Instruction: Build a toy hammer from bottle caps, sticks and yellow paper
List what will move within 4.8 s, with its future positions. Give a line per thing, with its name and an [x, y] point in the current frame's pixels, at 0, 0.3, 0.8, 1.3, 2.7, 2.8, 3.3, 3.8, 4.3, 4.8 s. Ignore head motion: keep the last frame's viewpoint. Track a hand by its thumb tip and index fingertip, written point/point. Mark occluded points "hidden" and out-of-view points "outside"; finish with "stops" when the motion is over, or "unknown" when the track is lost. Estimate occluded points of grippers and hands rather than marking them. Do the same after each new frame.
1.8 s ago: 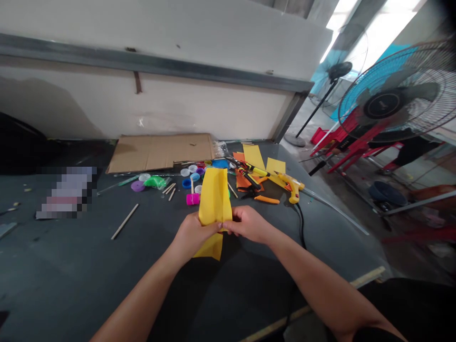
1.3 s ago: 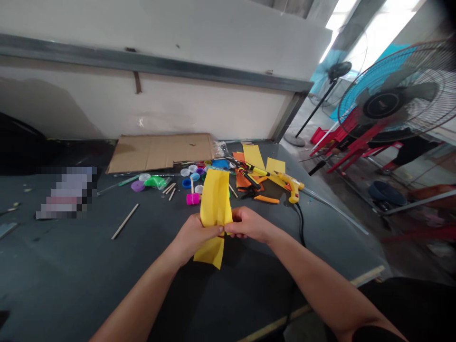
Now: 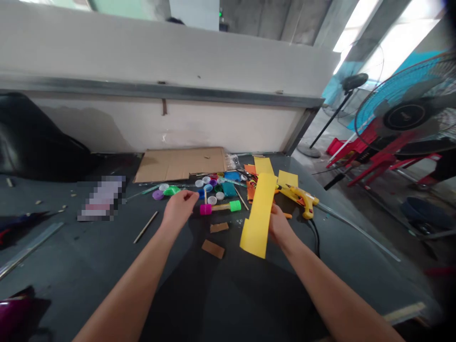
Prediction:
long yellow paper sheet: [259, 215] [257, 218] [247, 194] [235, 178] [224, 185] [223, 186] [222, 189] [224, 188] [233, 180] [209, 192]
stick assembly with pink and green bottle caps: [220, 207] [220, 207] [229, 216] [229, 220] [224, 217] [223, 217] [221, 216] [221, 215] [209, 211] [209, 211]
left hand: [200, 195]/[199, 200] [210, 197]/[207, 202] [217, 210]/[216, 206] [216, 216]/[216, 214] [215, 213]/[217, 208] [215, 213]/[216, 206] [214, 214]/[216, 203] [214, 212]/[214, 201] [202, 202]/[198, 194] [209, 196]/[211, 195]
right hand: [251, 213]/[252, 213] [247, 212]/[247, 212] [249, 194]/[250, 193] [232, 180]/[238, 176] [218, 193]/[221, 188] [218, 194]/[221, 189] [219, 197]/[221, 191] [218, 195]/[221, 190] [227, 189]/[229, 186] [211, 198]/[214, 198]

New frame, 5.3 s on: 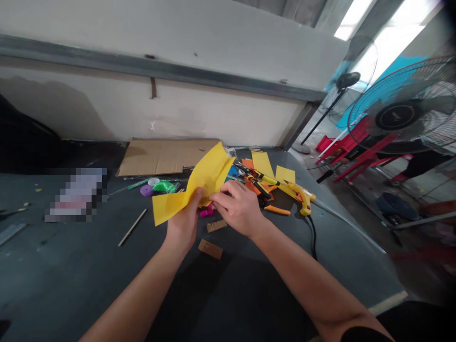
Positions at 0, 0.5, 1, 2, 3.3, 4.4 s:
long yellow paper sheet: [200, 184] [205, 188] [202, 193] [230, 193] [218, 221] [193, 200]
left hand: [203, 189]/[200, 186] [206, 193]/[203, 196] [207, 195]/[202, 195] [234, 204]/[226, 198] [189, 181]/[203, 186] [206, 205]/[199, 197]
right hand: [214, 200]/[210, 202] [214, 201]/[211, 203] [211, 196]/[214, 200] [240, 215]/[235, 212] [243, 225]/[236, 230] [261, 198]/[255, 184]

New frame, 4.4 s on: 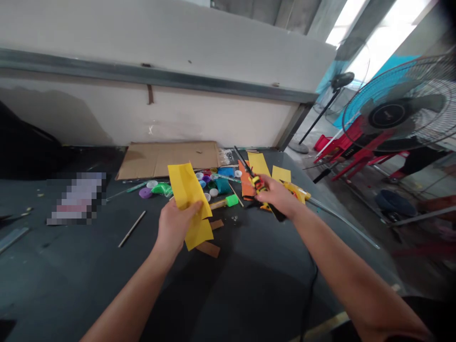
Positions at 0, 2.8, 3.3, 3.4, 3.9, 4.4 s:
long yellow paper sheet: [190, 201] [191, 191] [213, 175] [214, 178] [220, 190] [210, 186]
yellow and black snips: [257, 183] [251, 244] [255, 208] [251, 212] [251, 213] [253, 217]
left hand: [202, 206]/[196, 198] [198, 192]/[191, 188] [215, 179]/[211, 177] [216, 181]/[213, 179] [228, 196]/[227, 194] [217, 187]/[213, 187]
right hand: [255, 197]/[249, 184] [250, 263]/[240, 247] [247, 218]/[248, 207] [241, 222]/[242, 204] [245, 224]/[236, 204] [249, 229]/[238, 207]

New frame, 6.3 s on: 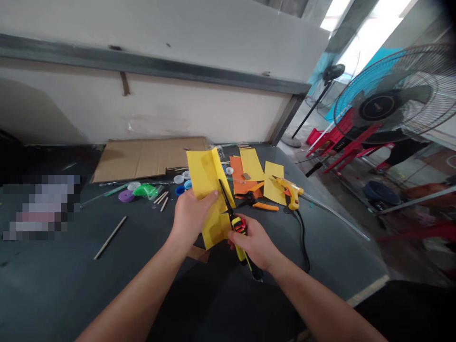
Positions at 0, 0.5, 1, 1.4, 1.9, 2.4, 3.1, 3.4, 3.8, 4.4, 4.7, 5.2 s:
long yellow paper sheet: [211, 193] [209, 192] [207, 190] [193, 189] [192, 206] [199, 213] [217, 186] [202, 176] [205, 177] [209, 179] [210, 181] [215, 184]
yellow and black snips: [238, 225] [238, 226] [237, 227] [238, 231] [237, 235] [239, 232] [258, 196] [245, 215] [238, 226] [237, 224] [235, 224] [240, 187]
right hand: [228, 235]/[224, 226] [227, 235]/[226, 230] [228, 239]/[225, 230] [234, 243]/[231, 235] [230, 246]/[228, 242] [235, 253]/[224, 214] [264, 203]/[247, 193] [243, 228]/[229, 211] [230, 238]/[221, 226] [228, 234]/[222, 225] [226, 234]/[221, 225] [234, 193]/[239, 191]

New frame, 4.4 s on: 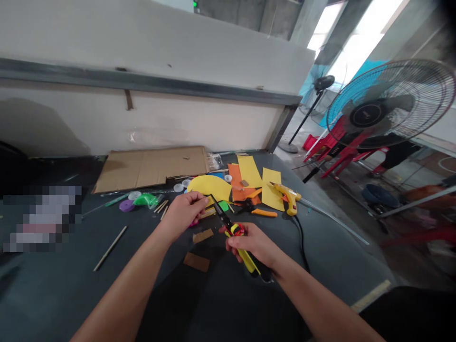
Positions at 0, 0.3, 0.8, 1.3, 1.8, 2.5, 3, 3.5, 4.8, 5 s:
long yellow paper sheet: [209, 187] [208, 190] [214, 195] stops
yellow and black snips: [236, 231] [234, 230] [241, 194] [246, 237] [261, 232] stops
small yellow paper piece: hidden hidden [173, 184] [173, 200] [198, 228] [206, 219] [207, 221] stops
left hand: [211, 200]/[203, 209] [210, 201]/[204, 209] [175, 187]/[175, 189] [182, 204]/[182, 208] [202, 228]/[200, 238] [200, 226]/[200, 223] [202, 227]/[201, 228] [203, 226]/[200, 229] [207, 227]/[209, 228] [209, 226]/[211, 228]
right hand: [227, 242]/[222, 233] [226, 242]/[221, 232] [233, 200]/[237, 198] [255, 255]/[244, 229] [204, 230]/[197, 228] [209, 226]/[212, 221] [211, 223]/[215, 223] [211, 221]/[217, 222] [209, 224]/[211, 223] [209, 223]/[213, 224]

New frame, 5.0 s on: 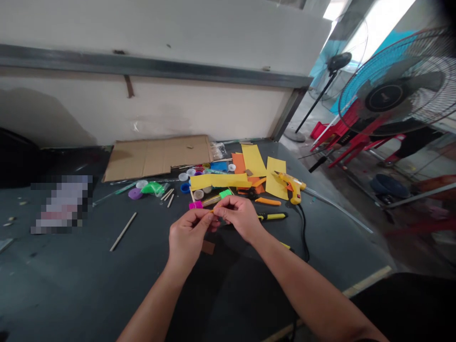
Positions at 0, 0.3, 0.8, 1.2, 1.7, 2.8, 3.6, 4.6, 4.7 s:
stick assembly with pink and green bottle caps: [211, 200] [211, 200] [211, 200] [211, 200] [208, 210] [205, 214] [201, 213] stops
small yellow paper piece: [213, 211] [215, 211] [214, 213] [214, 207] [217, 206] [216, 204] [205, 201] [200, 204] [201, 204]
left hand: [213, 213]/[215, 214] [213, 215]/[215, 219] [211, 218]/[212, 225] [191, 198]/[186, 198] [197, 206]/[191, 193] [200, 215]/[204, 200] [201, 208]/[199, 205] [196, 206]/[196, 204] [195, 206]/[197, 205]
right hand: [212, 210]/[217, 211] [215, 207]/[219, 210] [214, 209]/[212, 215] [217, 207]/[217, 204] [219, 209]/[220, 205] [213, 207]/[212, 201] [201, 205]/[201, 200] stops

